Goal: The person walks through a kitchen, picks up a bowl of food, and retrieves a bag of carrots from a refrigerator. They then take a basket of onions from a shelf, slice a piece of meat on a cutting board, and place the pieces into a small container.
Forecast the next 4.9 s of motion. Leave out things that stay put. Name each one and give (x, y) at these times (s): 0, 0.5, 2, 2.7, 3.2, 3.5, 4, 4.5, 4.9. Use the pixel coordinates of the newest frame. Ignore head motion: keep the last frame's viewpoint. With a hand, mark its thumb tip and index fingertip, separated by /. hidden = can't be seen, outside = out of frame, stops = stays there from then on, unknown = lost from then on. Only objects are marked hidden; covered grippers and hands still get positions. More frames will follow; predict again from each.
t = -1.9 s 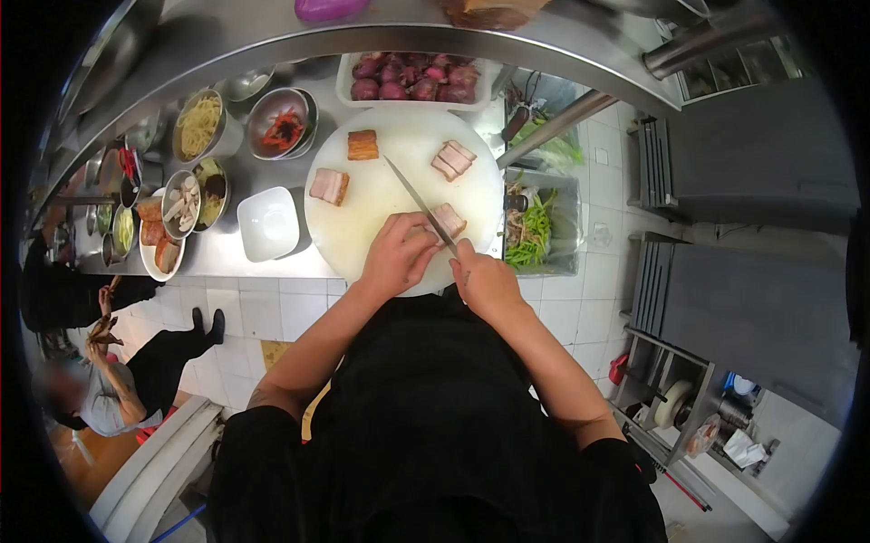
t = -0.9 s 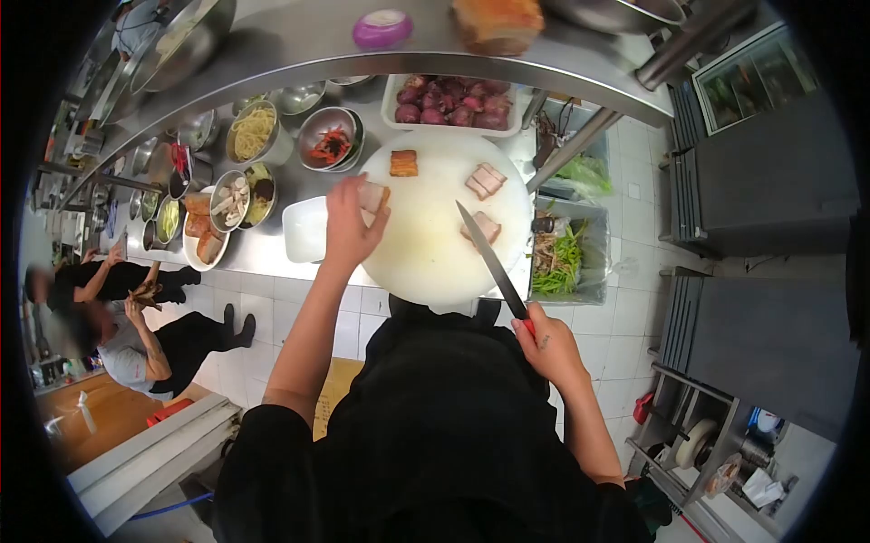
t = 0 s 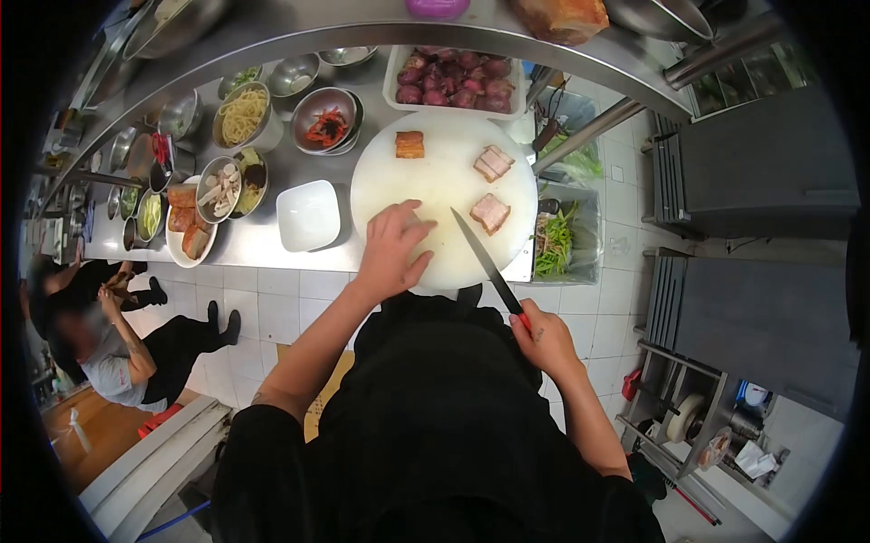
red-handled kitchen knife: (492, 270) (493, 272) (488, 264) (480, 257) (475, 277) (471, 276) (451, 245) (461, 277) (425, 220)
pale pork belly piece: (404, 225) (407, 230) (407, 230) (428, 233) stops
left hand: (426, 256)/(433, 226) (370, 275)/(367, 269) (408, 300)/(418, 291) (431, 252)/(423, 222) (430, 260)/(435, 247) (428, 257)/(435, 246) (418, 260)/(422, 249) (419, 258)/(425, 251) (415, 256)/(418, 249)
right hand: (515, 320)/(526, 316) (516, 321)/(527, 319) (512, 311)/(523, 310) (501, 303)/(511, 298) (503, 324)/(513, 322) (498, 323)/(508, 319) (482, 297)/(492, 294) (488, 325)/(499, 320) (454, 269)/(465, 265)

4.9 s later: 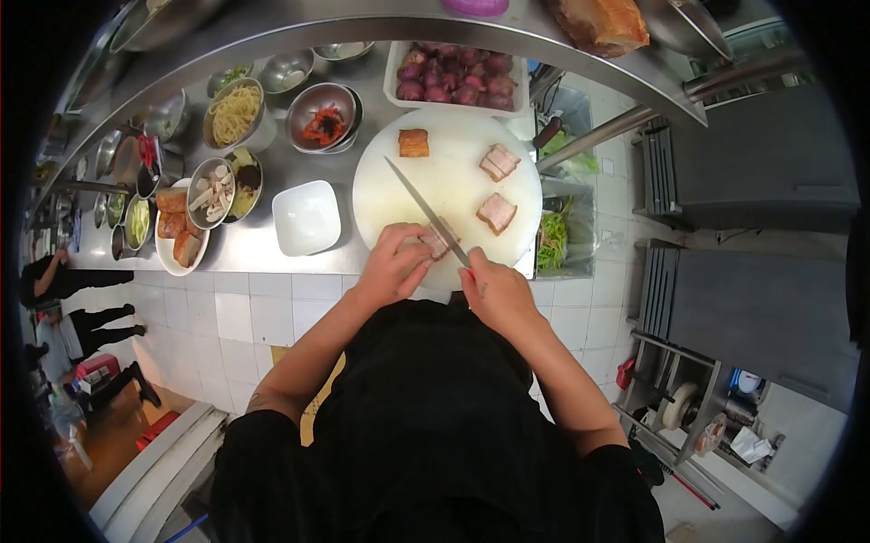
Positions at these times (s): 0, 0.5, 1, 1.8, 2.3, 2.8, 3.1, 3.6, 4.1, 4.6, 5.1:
red-handled kitchen knife: (436, 223) (470, 288) (445, 233) (526, 275) (484, 277) (477, 291) (424, 231) (460, 279) (438, 258) (450, 271) (461, 293)
pale pork belly piece: (436, 240) (439, 237) (439, 239) (443, 193) stops
pork belly piece with golden skin: (413, 143) (413, 143) (413, 143) (421, 206) (427, 249) stops
left hand: (426, 260)/(430, 253) (425, 264)/(430, 257) (424, 264)/(430, 253) (425, 175)/(455, 143) (426, 264)/(424, 234) (423, 269)/(429, 258) (422, 269)/(427, 259) (416, 271)/(418, 260) (416, 269)/(418, 260) (408, 273)/(409, 260) (414, 273)/(416, 265)
right hand: (467, 273)/(478, 268) (499, 340)/(511, 336) (471, 281)/(484, 278) (536, 337)/(550, 339) (514, 324)/(525, 318) (511, 338)/(519, 332) (455, 278)/(464, 271) (493, 327)/(504, 320) (467, 302)/(475, 295) (484, 323)/(496, 317) (490, 337)/(499, 332)

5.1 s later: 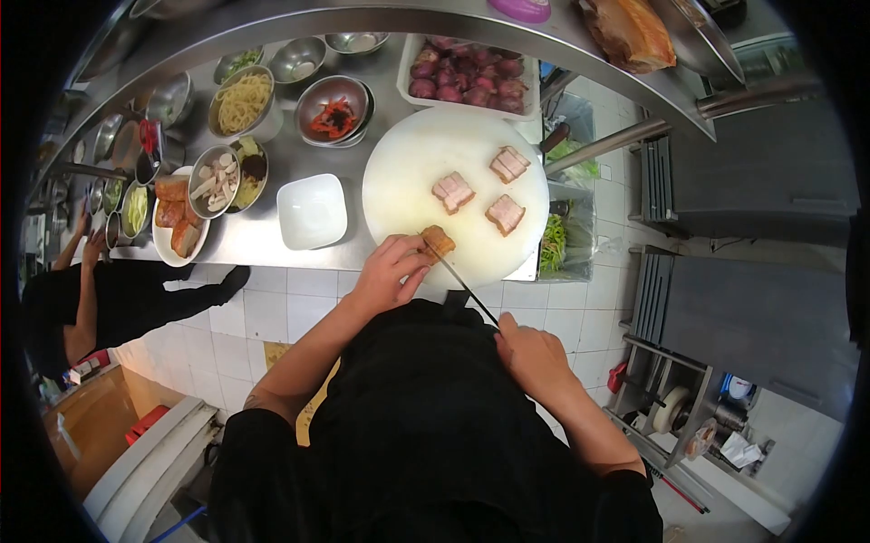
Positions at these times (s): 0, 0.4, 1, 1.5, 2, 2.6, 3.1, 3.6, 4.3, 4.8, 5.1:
red-handled kitchen knife: (470, 292) (446, 236) (549, 308) (553, 259) (544, 254) stops
pale pork belly piece: (506, 213) (506, 213) (506, 213) (506, 213) (506, 213) (506, 213) (506, 213) (516, 220) (526, 166) (513, 167) (388, 170)
pale pork belly piece: (453, 193) (453, 193) (453, 193) (453, 193) (453, 193) (453, 193) (456, 186) (513, 204) (526, 152) (513, 154) (380, 155)
pork belly piece with golden skin: (435, 244) (433, 246) (441, 245) (441, 245) (435, 245) (460, 188) (464, 196) (525, 218) (540, 163) (522, 163) (383, 165)
sliced pale pork belly piece: (510, 164) (510, 164) (510, 164) (510, 164) (510, 164) (510, 164) (510, 164) (510, 164) (510, 140) (504, 145) (377, 145)
left hand: (425, 270)/(427, 262) (420, 270)/(424, 264) (417, 250)/(424, 228) (403, 258)/(410, 237) (431, 272)/(422, 235) (451, 202)/(451, 174) (456, 215)/(451, 190) (517, 235)/(511, 212) (533, 186)/(527, 158) (510, 188)/(508, 155) (383, 197)/(354, 153)
right hand: (500, 336)/(509, 331) (471, 284)/(483, 277) (551, 345)/(558, 351) (568, 275)/(568, 275) (459, 260)/(452, 234) (490, 182)/(477, 175) (489, 193)/(476, 182) (549, 216)/(533, 202) (559, 177)/(549, 148) (538, 180)/(533, 144) (412, 181)/(389, 139)

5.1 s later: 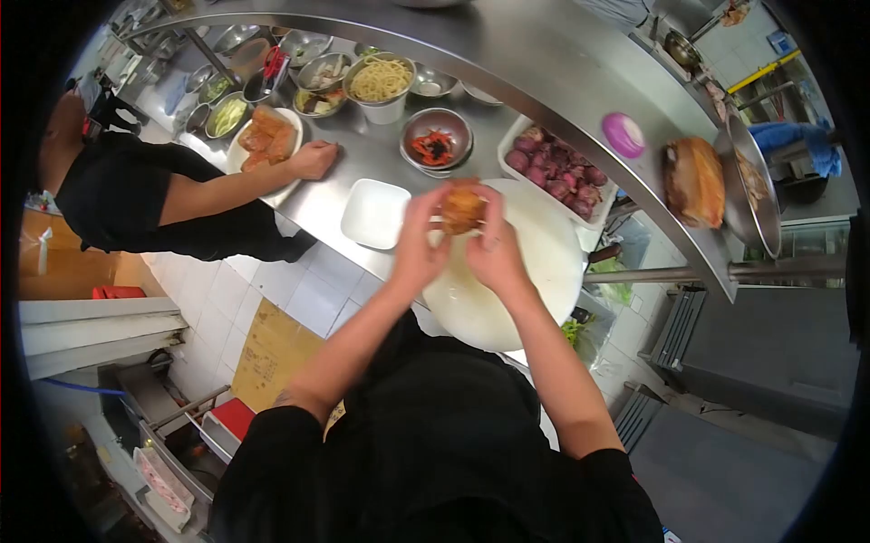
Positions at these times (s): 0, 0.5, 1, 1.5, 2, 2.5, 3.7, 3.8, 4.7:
pork belly piece with golden skin: (462, 209) (380, 215) (373, 208) (377, 207) (371, 205) (369, 211) (121, 336) (107, 325) (80, 175)
square white bowl: (375, 213) (375, 213) (375, 213) (375, 213) (375, 213) (374, 215) (131, 335) (116, 324) (85, 177)
left hand: (448, 235)/(445, 187) (365, 223)/(372, 193) (362, 228)/(364, 195) (356, 228)/(363, 196) (320, 218)/(322, 188) (281, 417)/(273, 404) (134, 391)/(132, 383) (134, 388)/(132, 381) (86, 224)/(87, 221)
right hand: (478, 234)/(478, 191) (386, 218)/(401, 199) (367, 228)/(387, 201) (375, 231)/(399, 201) (386, 263)/(409, 246) (387, 238)/(393, 232) (137, 336)/(139, 329) (121, 323)/(123, 317) (88, 172)/(90, 171)

